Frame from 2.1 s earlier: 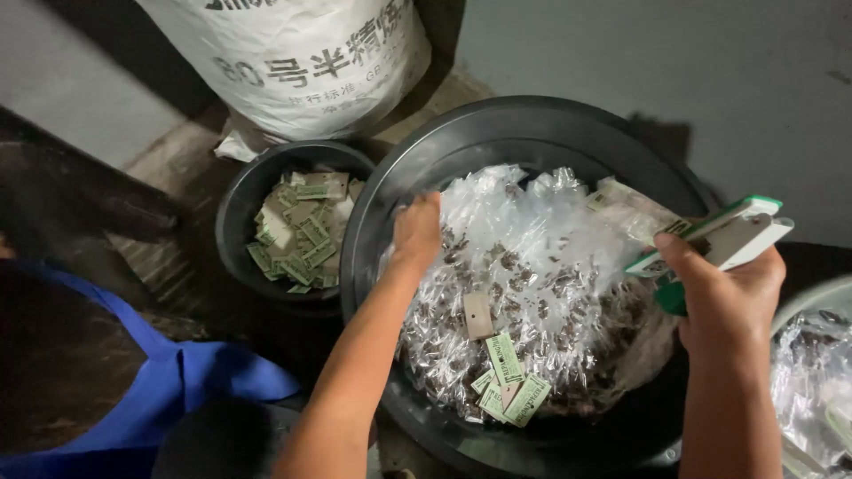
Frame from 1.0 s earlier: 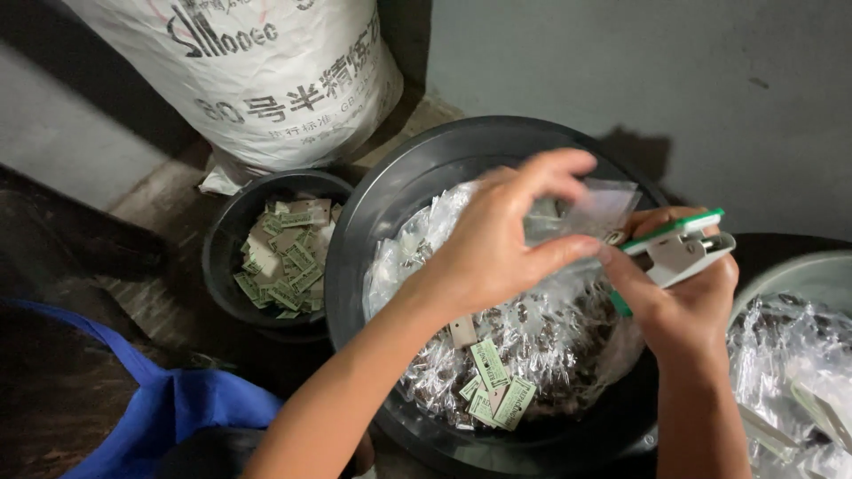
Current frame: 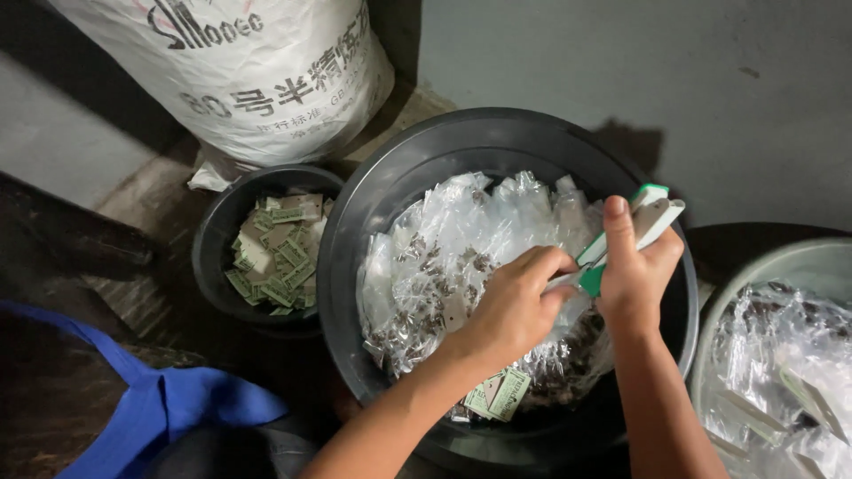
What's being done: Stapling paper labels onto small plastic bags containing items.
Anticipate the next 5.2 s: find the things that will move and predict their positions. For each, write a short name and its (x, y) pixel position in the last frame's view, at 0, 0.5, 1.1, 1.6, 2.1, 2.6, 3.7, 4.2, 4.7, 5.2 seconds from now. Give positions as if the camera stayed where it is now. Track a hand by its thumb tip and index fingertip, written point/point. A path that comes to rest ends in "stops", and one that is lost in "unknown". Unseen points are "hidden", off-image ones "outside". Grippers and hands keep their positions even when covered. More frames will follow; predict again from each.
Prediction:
green and white stapler: (631, 237) (601, 239) (575, 248) (552, 248) (558, 240) (564, 243) hidden outside outside outside
bundle of small bags with green label: (562, 290) (554, 290) (513, 259) (509, 260) (484, 256) (512, 281) outside outside outside hidden
left hand: (576, 289)/(573, 271) (571, 300)/(554, 292) (508, 259)/(468, 248) (487, 273)/(481, 260) (475, 205)/(477, 180) (500, 281)/(509, 250) (451, 371)/(456, 351) (445, 356)/(449, 339) (450, 344)/(453, 325) (446, 342)/(447, 326)
right hand: (614, 204)/(614, 234) (589, 209)/(594, 236) (544, 270)/(558, 254) (533, 261)/(551, 246) (531, 264)/(549, 249) (532, 264)/(551, 243) outside outside outside outside

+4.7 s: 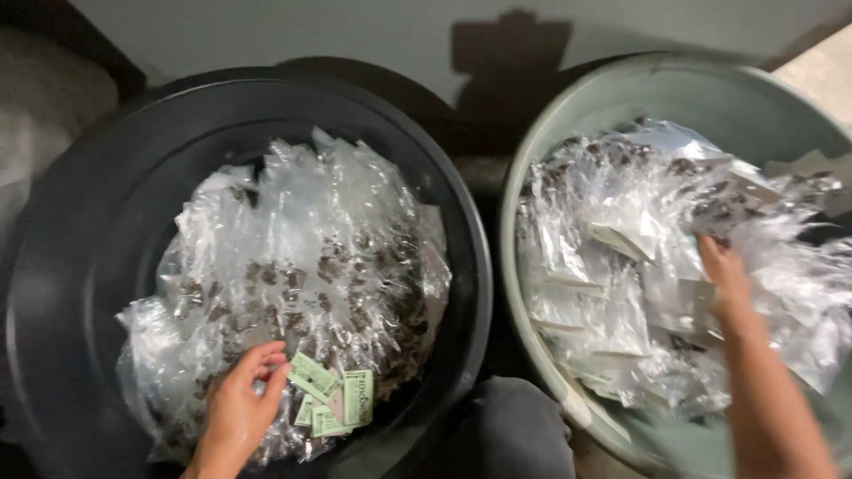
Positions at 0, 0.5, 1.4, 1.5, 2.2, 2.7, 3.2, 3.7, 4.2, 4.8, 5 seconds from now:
green and white stapler: (735, 216) (719, 173) (565, 200) (531, 206) (384, 182) (378, 159) (308, 195) (296, 224) (280, 237) (295, 228) (290, 231)
green paper label: (313, 375) (313, 375) (328, 361) (325, 370) (322, 208) (311, 175) (214, 222) (129, 293) (128, 299) (160, 303) (176, 295)
small clear plastic bag of items: hidden hidden hidden hidden hidden (215, 183) (196, 207) (152, 257) (155, 270) (208, 316) (226, 312)
left hand: (284, 372)/(282, 348) (278, 374)/(275, 354) (331, 360)/(322, 340) (323, 348)/(324, 342) (150, 165)/(173, 160) (198, 207)/(208, 216) (160, 295)/(166, 274) (130, 324)/outside (92, 321)/(146, 276) (147, 359)/(171, 310) (200, 311)/(183, 317)
right hand: (697, 253)/(698, 234) (711, 188)/(730, 157) unknown

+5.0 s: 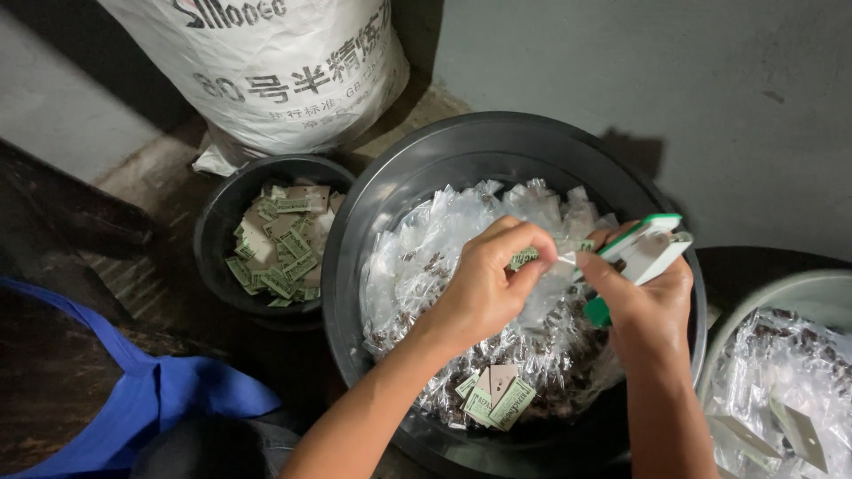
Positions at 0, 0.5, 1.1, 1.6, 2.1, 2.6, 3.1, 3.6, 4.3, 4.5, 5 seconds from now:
green and white stapler: (639, 257) (629, 250) (670, 245) (726, 251) (663, 243) (705, 260) (711, 265) (651, 256) (669, 247) (707, 252) (721, 258)
green paper label: (551, 254) (573, 290) (590, 233) (634, 229) (585, 231) (608, 243) (601, 246) (590, 285) (598, 240) (634, 217) (662, 211)
small clear plastic bag of items: (556, 282) (569, 310) (580, 262) (611, 260) (589, 258) hidden hidden hidden hidden hidden hidden
small clear plastic bag of items: hidden hidden hidden (454, 206) (526, 175) (583, 243) (587, 277) hidden hidden hidden hidden
left hand: (545, 271)/(552, 271) (572, 303)/(570, 290) (594, 253)/(593, 236) (460, 229)/(467, 236) (490, 192)/(496, 199) (590, 282)/(551, 230) (585, 304)/(598, 257) (586, 292)/(574, 297) (570, 242)/(573, 238) (505, 177)/(515, 164) (395, 268)/(382, 241)
right hand: (582, 257)/(604, 245) (614, 226)/(614, 247) (614, 243)/(640, 230) (662, 238)/(700, 225) (609, 245)/(641, 232) (628, 249)/(655, 239) (634, 262)/(671, 247) (651, 222)/(649, 263) (622, 251)/(639, 244) (660, 246)/(697, 220) (689, 242)/(709, 238)

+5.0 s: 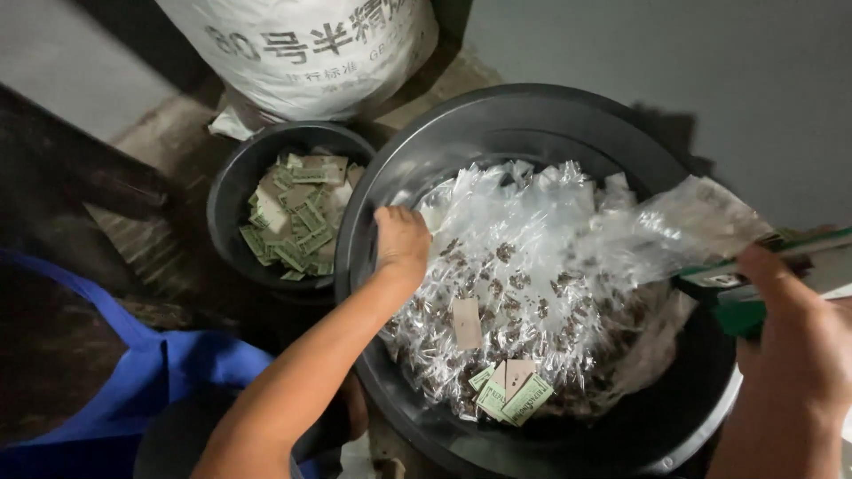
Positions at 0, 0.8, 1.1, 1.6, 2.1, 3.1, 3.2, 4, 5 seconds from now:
green and white stapler: (785, 273) (831, 284) (732, 276) (733, 279) (742, 288) (687, 260) (679, 259) (667, 257) (643, 263)
green paper label: (719, 213) (705, 225) (630, 248) (644, 246) (659, 274) (591, 300) (583, 300) (599, 297) (579, 294)
small clear plastic bag of items: (423, 220) (579, 175) (628, 151) (663, 204) (622, 309) hidden hidden hidden hidden
left hand: (413, 251)/(401, 222) (526, 179)/(542, 181) (639, 207)/(615, 154) (670, 278)/(649, 216) (646, 287)/(675, 277) (614, 309)/(605, 292) (601, 315)/(592, 298) (633, 332)/(606, 285) (600, 309)/(594, 282)
right hand: (750, 251)/(772, 248) (743, 260)/(804, 242) (656, 276)/(698, 260) (656, 256)/(691, 246) (650, 283)/(701, 258) (674, 223)/(665, 258) (664, 223)/(657, 256) (632, 227)/(651, 251) (625, 230)/(630, 257)

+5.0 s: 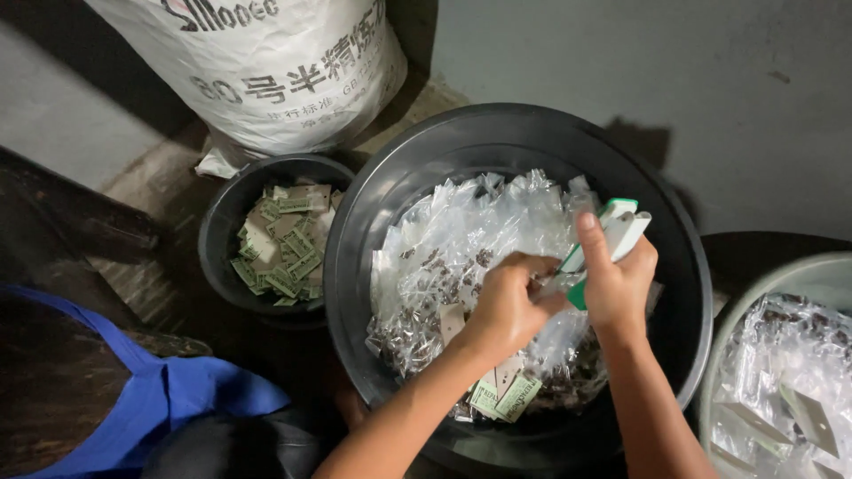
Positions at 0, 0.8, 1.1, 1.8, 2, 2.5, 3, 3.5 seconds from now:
green and white stapler: (602, 247) (639, 244) (611, 252) (571, 256) (572, 253) (583, 257) (576, 262) (590, 280)
green paper label: (549, 282) (507, 242) (532, 242) (521, 246) (514, 244) (518, 250) (532, 275) (541, 293)
left hand: (568, 293)/(561, 269) (504, 260)/(491, 225) (536, 264)/(526, 219) (513, 280)/(504, 237) (487, 269)/(491, 254) (417, 173)/(457, 151) (546, 299)/(559, 267) (527, 273)/(499, 173)
right hand: (581, 219)/(590, 244) (581, 261)/(616, 233) (565, 261)/(585, 248) (551, 270)/(569, 257) (553, 270)/(566, 253) (542, 271)/(558, 259) (548, 281)/(571, 269) (581, 305)/(594, 290)

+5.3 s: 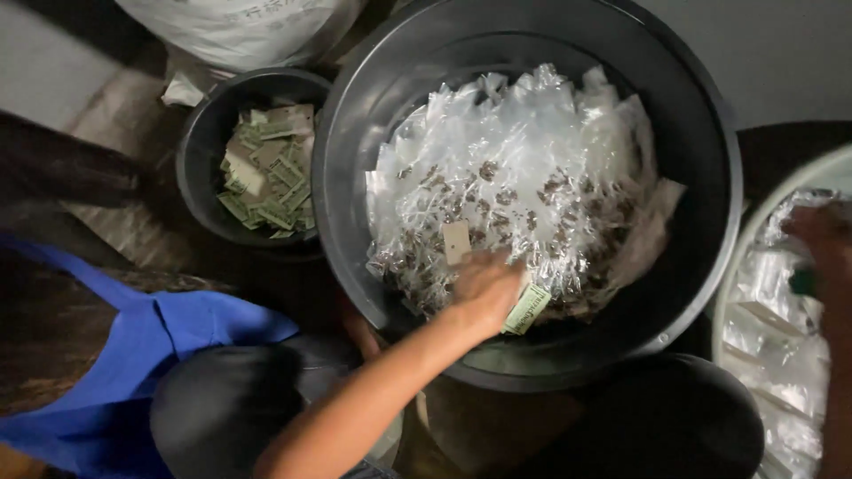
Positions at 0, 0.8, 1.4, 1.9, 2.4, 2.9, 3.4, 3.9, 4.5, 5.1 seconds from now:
green and white stapler: (805, 277) (640, 162) (789, 110) (733, 106) (780, 123) (752, 123) (688, 129) (758, 99) (827, 104) (742, 101)
green paper label: (526, 307) (559, 202) (685, 92) (634, 100) (631, 124) (622, 140) (611, 175) (595, 92) (720, 66) (632, 100)
small clear plastic bag of items: hidden hidden (549, 76) (653, 73) (645, 120) (623, 172) (606, 202) (590, 144) (665, 127) (624, 146)
small clear plastic bag of items: hidden hidden hidden hidden hidden hidden hidden hidden (469, 123) (487, 76)
left hand: (521, 269)/(510, 269) (551, 159)/(558, 149) (536, 105)/(527, 114) (610, 156)/(583, 114) (657, 121)/(680, 54) (624, 151)/(644, 125) (624, 179)/(612, 164) (590, 113)/(591, 107) (484, 133)/(477, 128) (463, 89)/(455, 122)
right hand: (787, 196)/(772, 207) (595, 198)/(617, 182) (721, 109)/(761, 89) (663, 108)/(705, 93) (678, 136)/(730, 109) (698, 120)/(714, 99) (699, 91)/(674, 120) (702, 80)/(684, 91) (757, 84)/(827, 45) (678, 107)/(713, 88)

